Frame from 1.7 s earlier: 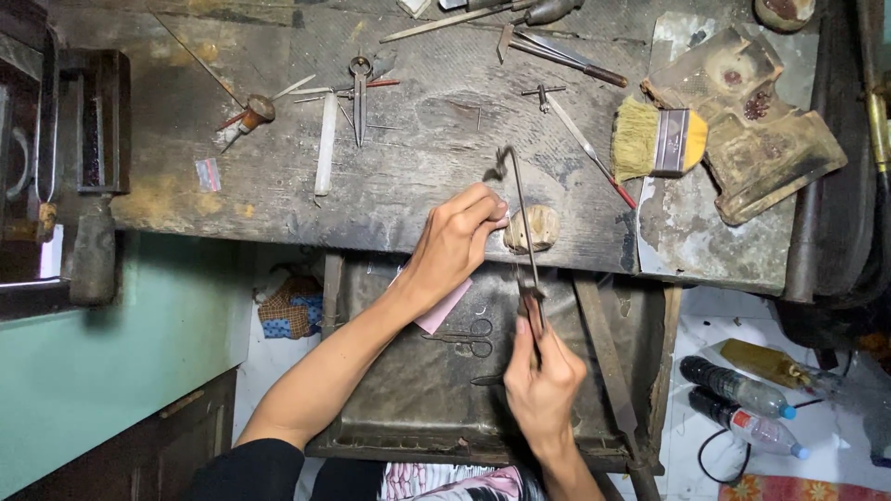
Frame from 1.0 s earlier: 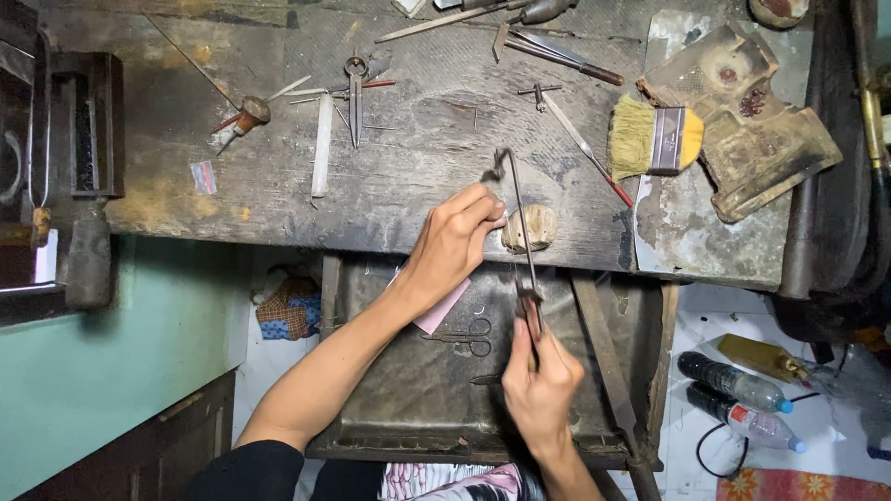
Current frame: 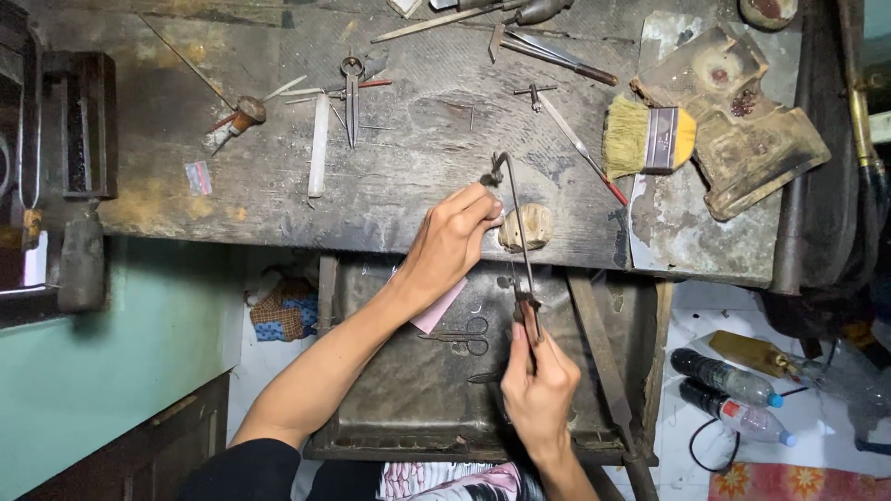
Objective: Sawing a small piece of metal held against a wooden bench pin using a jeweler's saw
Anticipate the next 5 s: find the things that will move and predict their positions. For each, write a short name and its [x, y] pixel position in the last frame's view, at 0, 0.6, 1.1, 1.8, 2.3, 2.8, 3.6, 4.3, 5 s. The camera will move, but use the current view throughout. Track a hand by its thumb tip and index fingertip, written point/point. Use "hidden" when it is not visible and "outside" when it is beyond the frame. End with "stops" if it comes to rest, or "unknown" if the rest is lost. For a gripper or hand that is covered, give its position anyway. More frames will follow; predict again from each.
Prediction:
jeweler's saw: [523, 249] [519, 233] [525, 247] [524, 247] [515, 224] [517, 253] [513, 241] [513, 237] [557, 235]
right hand: [517, 329]/[521, 306] [515, 315]/[517, 293] [518, 328]/[521, 307] [518, 327]/[521, 305] [513, 312]/[516, 288] [516, 331]/[523, 306] [517, 323]/[522, 297] [517, 319]/[523, 294] [544, 324]/[548, 306]

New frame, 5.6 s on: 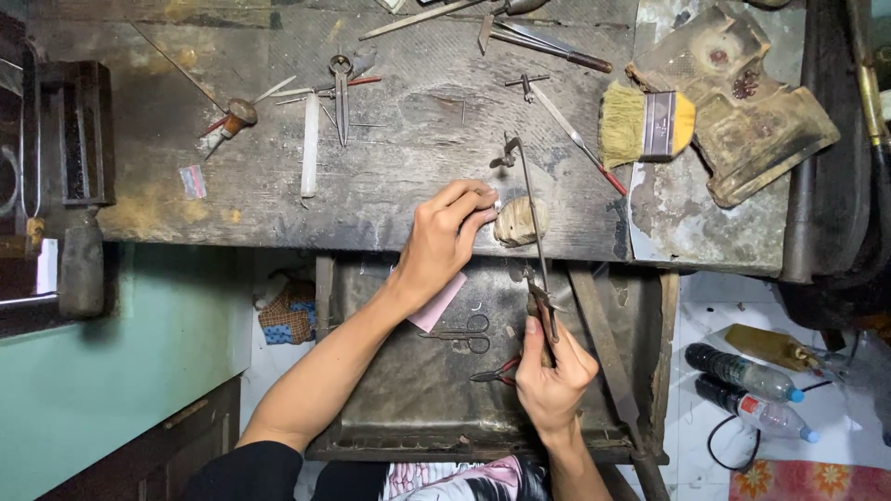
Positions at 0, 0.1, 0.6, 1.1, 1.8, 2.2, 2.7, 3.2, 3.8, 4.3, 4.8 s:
jeweler's saw: [537, 237] [535, 236] [530, 241] [529, 234] [525, 233] [527, 222] [531, 261] [530, 229] [532, 263] [528, 222] [527, 249]
small silver ring: [497, 205] [497, 204] [500, 225] stops
left hand: [492, 209]/[495, 200] [493, 209]/[497, 198] [496, 231]/[498, 221] [494, 225]/[497, 217] [490, 223]/[490, 229] stops
right hand: [532, 322]/[539, 303] [529, 322]/[536, 302] [526, 325]/[530, 306] [517, 318]/[524, 294] [506, 322]/[516, 296] [508, 318]/[518, 289] [511, 344]/[521, 312] [508, 322]/[517, 294] [511, 346]/[520, 316] [509, 315]/[518, 285] [510, 333]/[520, 303]

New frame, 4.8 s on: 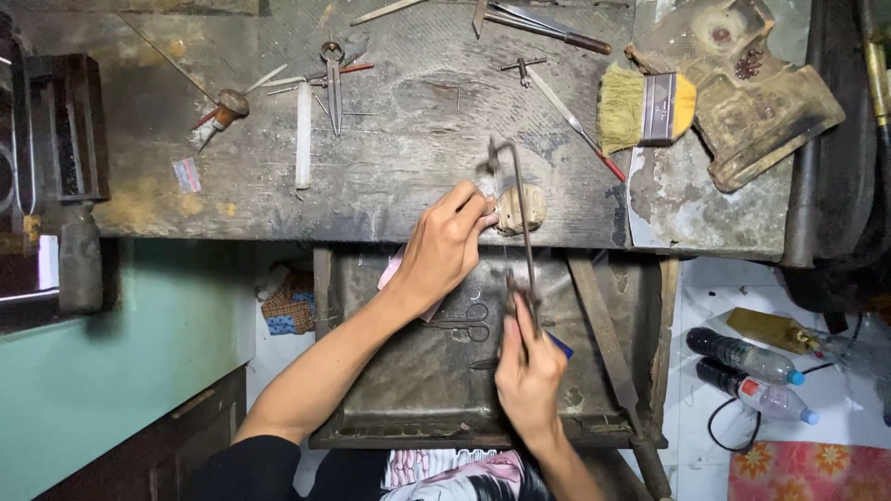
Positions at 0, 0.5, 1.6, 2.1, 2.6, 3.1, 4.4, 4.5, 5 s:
jeweler's saw: [526, 238] [531, 239] [534, 231] [531, 226] [535, 253] [532, 223] [540, 259] [533, 224] [532, 259]

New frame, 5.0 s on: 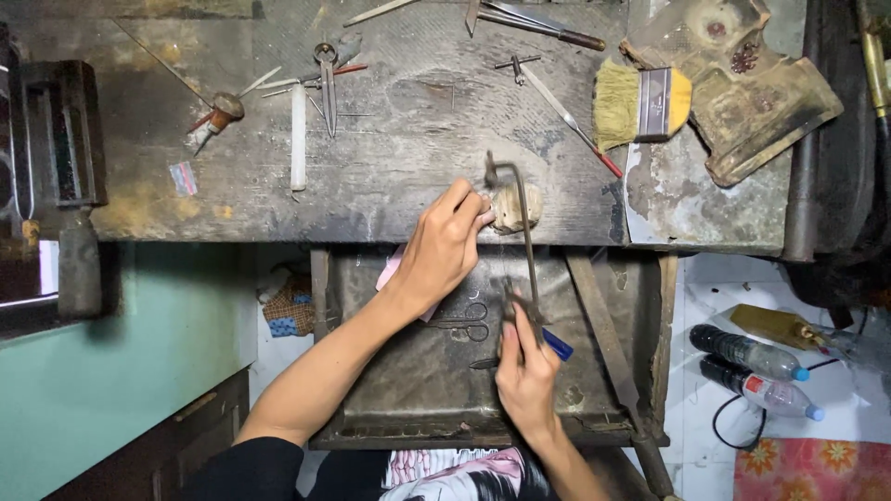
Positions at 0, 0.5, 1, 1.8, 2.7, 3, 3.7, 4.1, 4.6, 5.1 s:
jeweler's saw: [529, 257] [558, 252] [574, 225] [573, 224] [579, 224] [582, 222] [576, 228] stops
left hand: [484, 210]/[481, 215] [487, 211]/[478, 219] [477, 205]/[490, 190] [481, 207]/[482, 204] [488, 214]/[482, 215] [489, 213]/[487, 211] [490, 219]/[492, 202] stops
right hand: [509, 329]/[514, 299] [522, 332]/[530, 309] [541, 302]/[552, 281] [545, 297]/[547, 277] [546, 293]/[548, 272] stops

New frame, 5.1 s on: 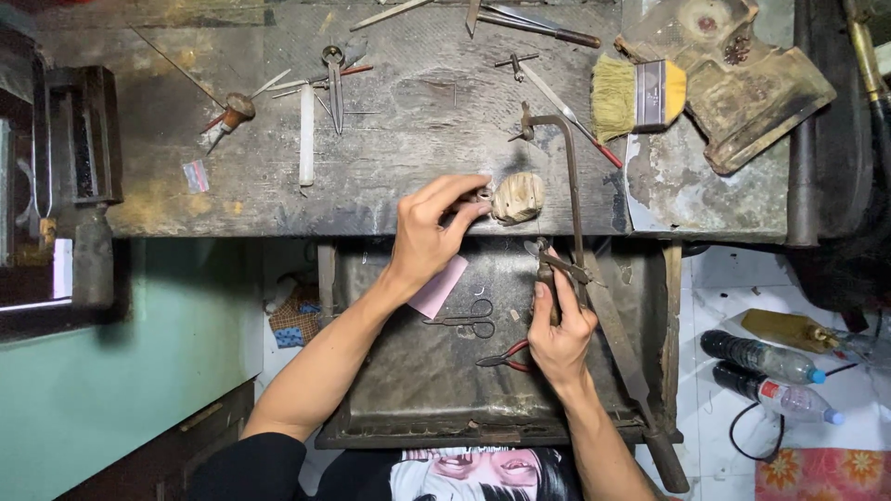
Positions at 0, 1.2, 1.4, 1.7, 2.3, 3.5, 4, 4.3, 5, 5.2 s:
jeweler's saw: [575, 216] [578, 218] [577, 216] [577, 216] [577, 216] [570, 236] [557, 232] [538, 235] [570, 226] [572, 227]
small silver ring: [484, 192] [487, 192] [486, 188] [482, 191] [465, 172] [464, 172] [464, 172] [471, 176] [483, 183] [487, 185]
white wax candle: [306, 135] [306, 135] [306, 135] [306, 135] [306, 135] [506, 247] [499, 249] [455, 215] [339, 153] [339, 153]
left hand: [486, 202]/[489, 185] [486, 201]/[489, 182] [483, 202]/[486, 173] [481, 201]/[484, 179] [442, 201]/[469, 178] [513, 243]/[522, 225] [506, 237]/[517, 222] [459, 184]/[464, 170] [464, 186]/[478, 167] [488, 191]/[495, 180]
right hand: [542, 283]/[547, 258] [540, 286]/[545, 263] [541, 284]/[546, 260] [541, 283]/[546, 259] [544, 284]/[549, 261] [546, 305]/[553, 293] [540, 303]/[544, 290] [535, 305]/[538, 293] [544, 297]/[553, 282] [546, 296]/[557, 279]

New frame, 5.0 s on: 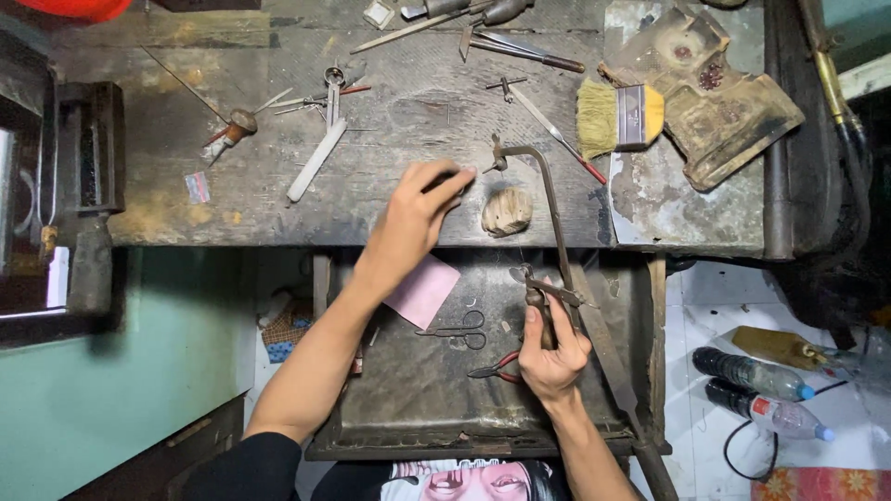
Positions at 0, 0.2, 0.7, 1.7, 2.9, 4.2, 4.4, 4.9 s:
jeweler's saw: [558, 238] [560, 239] [525, 237] [513, 226] [526, 240] [519, 212] [525, 237] [520, 213]
small silver ring: [475, 196] [478, 198] [484, 205] stops
left hand: [457, 199]/[470, 182] [479, 204]/[486, 194] [484, 211]/[482, 203] [482, 218]/[478, 217] stops
right hand: [534, 307]/[542, 292] [536, 306]/[546, 289] [522, 320]/[527, 310] [505, 304]/[512, 282] [520, 319]/[523, 288] [509, 297]/[514, 269] [516, 319]/[522, 292] [508, 300]/[514, 272]

